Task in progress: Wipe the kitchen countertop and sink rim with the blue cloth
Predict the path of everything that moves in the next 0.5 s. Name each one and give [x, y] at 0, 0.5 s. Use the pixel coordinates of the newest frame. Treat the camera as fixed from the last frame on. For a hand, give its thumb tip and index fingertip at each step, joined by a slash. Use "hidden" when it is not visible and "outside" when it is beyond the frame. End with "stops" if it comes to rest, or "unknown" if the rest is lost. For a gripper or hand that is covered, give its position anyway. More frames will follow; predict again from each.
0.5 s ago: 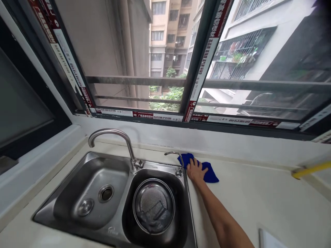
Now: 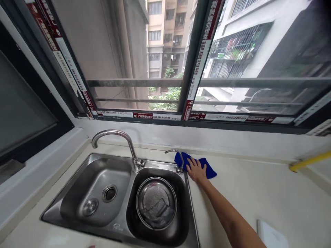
blue cloth: [195, 165] [203, 196]
right hand: [187, 165]/[187, 158] [192, 197]/[193, 185]

